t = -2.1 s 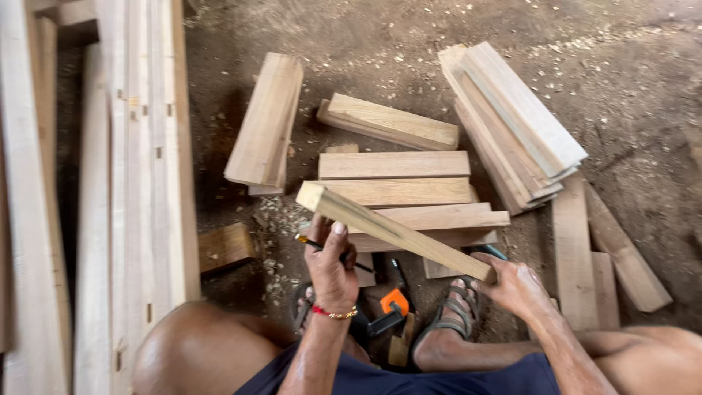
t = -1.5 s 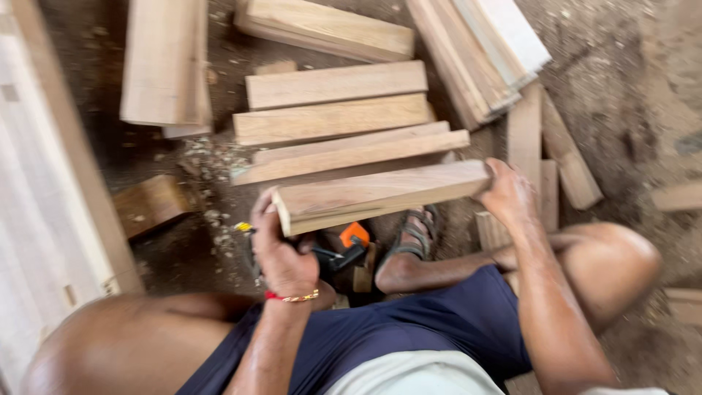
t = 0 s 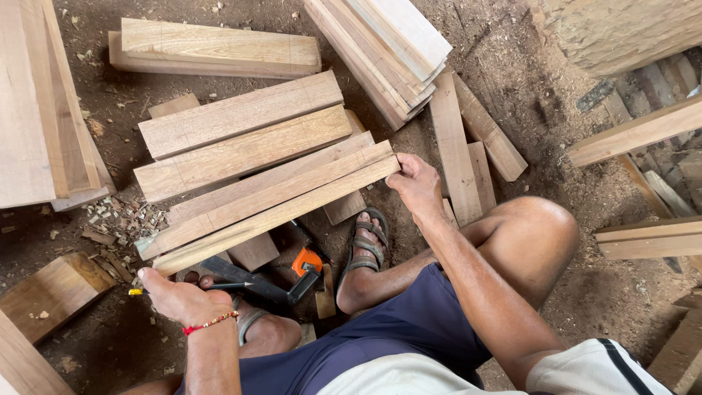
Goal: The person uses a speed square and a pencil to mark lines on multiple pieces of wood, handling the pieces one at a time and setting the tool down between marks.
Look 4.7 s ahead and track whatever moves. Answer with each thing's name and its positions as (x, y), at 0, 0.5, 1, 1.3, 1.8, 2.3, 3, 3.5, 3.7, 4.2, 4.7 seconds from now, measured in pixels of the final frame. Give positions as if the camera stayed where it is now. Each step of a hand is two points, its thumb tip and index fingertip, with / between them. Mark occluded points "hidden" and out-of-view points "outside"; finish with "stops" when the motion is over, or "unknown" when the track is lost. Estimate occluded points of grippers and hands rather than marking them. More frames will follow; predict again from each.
black metal try square: (254, 285) (254, 285) (254, 285) (251, 276) (275, 280) (348, 198) (329, 164) (325, 156) (332, 157) (342, 149) (331, 150)
blue pencil with yellow end: (192, 289) (165, 284) (160, 300) (147, 294) (196, 277) (237, 279) (335, 225) (356, 188) (375, 170) (375, 184) (360, 196)
left hand: (139, 272)/(156, 260) (137, 272)/(160, 253) (126, 285)/(139, 280) (142, 262)/(132, 263) (138, 258)/(164, 249) (204, 221)/(258, 258) (354, 205)/(338, 188) (346, 224)/(337, 185) (343, 223)/(330, 189) (342, 221)/(350, 187) (337, 227)/(345, 189)
right hand: (390, 180)/(392, 154) (388, 178)/(387, 153) (366, 192)/(367, 189) (297, 304)/(284, 286) (331, 305)/(314, 284) (389, 253)/(373, 237) (352, 214)/(351, 198) (356, 204)/(355, 202) (365, 195)/(377, 176) (367, 198)/(367, 197) (347, 208)/(343, 207)

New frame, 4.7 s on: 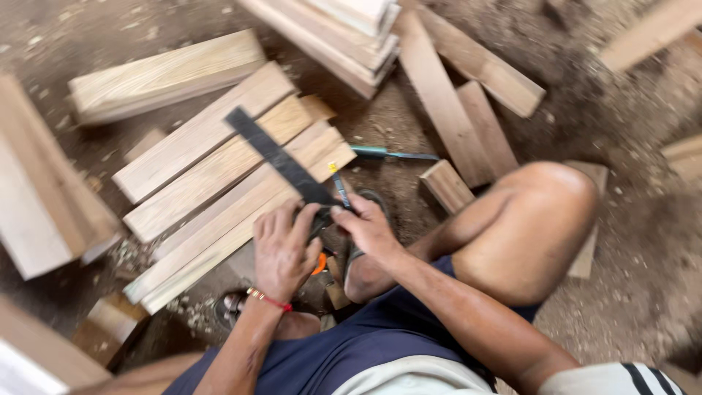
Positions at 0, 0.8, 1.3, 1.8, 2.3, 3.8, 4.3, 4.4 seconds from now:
black metal try square: (287, 167) (287, 174) (285, 171) (280, 175) (280, 174) (255, 188) (253, 181) (253, 180)
left hand: (317, 241)/(312, 203) (310, 247)/(301, 194) stops

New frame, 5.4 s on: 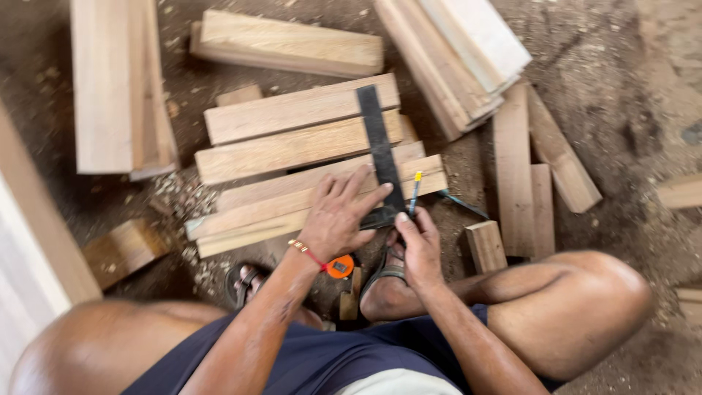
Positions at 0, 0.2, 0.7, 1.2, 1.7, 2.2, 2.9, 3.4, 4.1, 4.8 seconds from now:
blue pencil with yellow end: (414, 201) (411, 199) (408, 198) (428, 199) (480, 209) (445, 233) (440, 227) (439, 227) (435, 228) (447, 219)
right hand: (401, 216)/(398, 214) (400, 214)/(396, 213) (399, 214)/(394, 215) (415, 209)/(409, 212) (483, 202)/(455, 208) (420, 209)/(425, 199) (414, 206)/(416, 195) (413, 206)/(415, 195) (411, 206)/(413, 196) (417, 203)/(418, 192)

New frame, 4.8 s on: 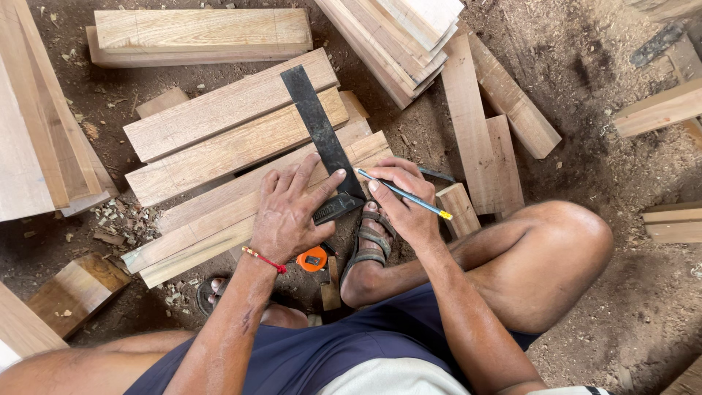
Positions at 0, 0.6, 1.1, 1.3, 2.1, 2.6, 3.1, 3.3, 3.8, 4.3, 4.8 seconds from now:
black metal try square: (326, 138) (326, 139) (325, 137) (326, 137) (326, 136) (328, 139) (327, 136) (327, 136) (329, 135) (330, 132) (278, 159)
blue pencil with yellow end: (405, 194) (404, 195) (402, 193) (402, 193) (401, 190) (428, 190) (403, 195) (403, 195) (401, 193) (426, 199) (355, 254)
left hand: (328, 227)/(341, 174) (328, 226)/(341, 174) (327, 224)/(341, 173) (327, 225)/(341, 173) (327, 223)/(341, 170) (329, 222)/(342, 168) (330, 219)/(343, 166) (331, 219)/(344, 166) (330, 217)/(344, 165) (336, 216)/(347, 164) (291, 220)/(268, 191)
right hand: (371, 184)/(371, 173) (373, 186)/(372, 174) (371, 184)/(371, 173) (371, 184)/(370, 173) (370, 182)/(369, 169) (393, 177)/(390, 168) (373, 180)/(372, 167) (373, 179)/(372, 166) (373, 178)/(372, 165) (396, 190)/(393, 181) (339, 237)/(338, 227)

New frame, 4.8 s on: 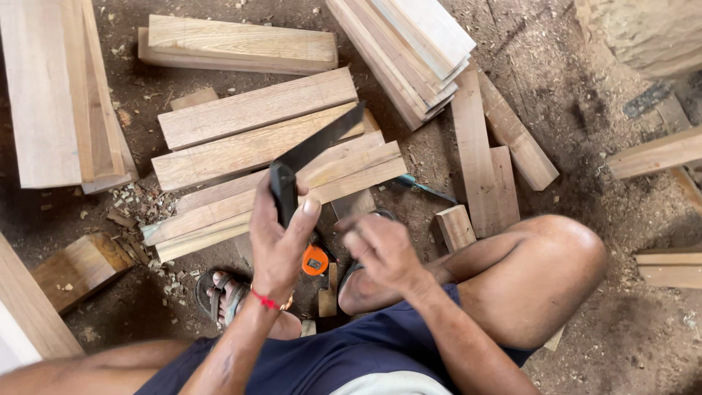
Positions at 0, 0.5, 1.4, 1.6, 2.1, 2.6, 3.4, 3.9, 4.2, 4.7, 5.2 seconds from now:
black metal try square: (307, 150) (268, 211) (234, 212) (236, 210) (237, 211) (236, 210) (233, 211) (229, 213) (227, 214) stops
blue pencil with yellow end: (359, 253) (282, 300) (199, 312) (203, 309) (207, 307) (207, 307) (192, 327) (193, 317) (198, 312) (199, 308) (192, 332)
left hand: (311, 206)/(292, 179) (282, 270)/(276, 249) (208, 304)/(195, 285) (209, 303)/(196, 283) (214, 301)/(201, 281) (215, 302)/(202, 280) (198, 318)/(194, 299) (199, 309)/(189, 291) (203, 304)/(195, 287) (204, 301)/(196, 284) (195, 325)/(195, 307)
right hand: (348, 232)/(346, 226) (293, 289)/(287, 257) (296, 263)/(271, 245) (296, 263)/(272, 244) (296, 262)/(273, 243) (296, 263)/(273, 244) (294, 262)/(270, 244) (292, 263)/(265, 245) (291, 263)/(265, 246) stops

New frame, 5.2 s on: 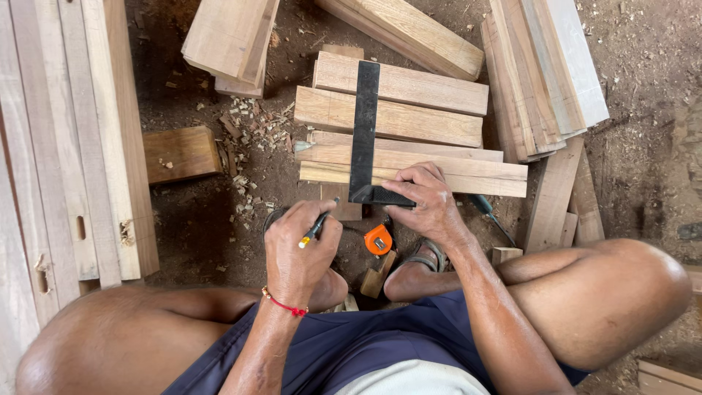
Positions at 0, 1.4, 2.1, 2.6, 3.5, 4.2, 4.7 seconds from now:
pale wooden plank with dark streak: (406, 180) (406, 180) (406, 180) (406, 180) (430, 177) stops
black metal try square: (363, 144) (332, 140) (332, 139) (333, 140) (589, 172) (565, 172) (429, 155)
blue pencil with yellow end: (318, 224) (297, 206) (297, 206) (278, 209) (293, 154) (299, 151) (304, 179)
left hand: (326, 219)/(332, 204) (306, 200)/(305, 180) (307, 198)/(306, 178) (288, 201)/(293, 202) (313, 148)/(299, 174) (316, 147)/(304, 167) (301, 165)/(323, 179)
right hand: (390, 213)/(385, 187) (360, 212)/(352, 182) (357, 212)/(352, 184) (357, 207)/(354, 183) (524, 175)/(532, 183) (514, 174)/(520, 180) (419, 218)/(437, 197)

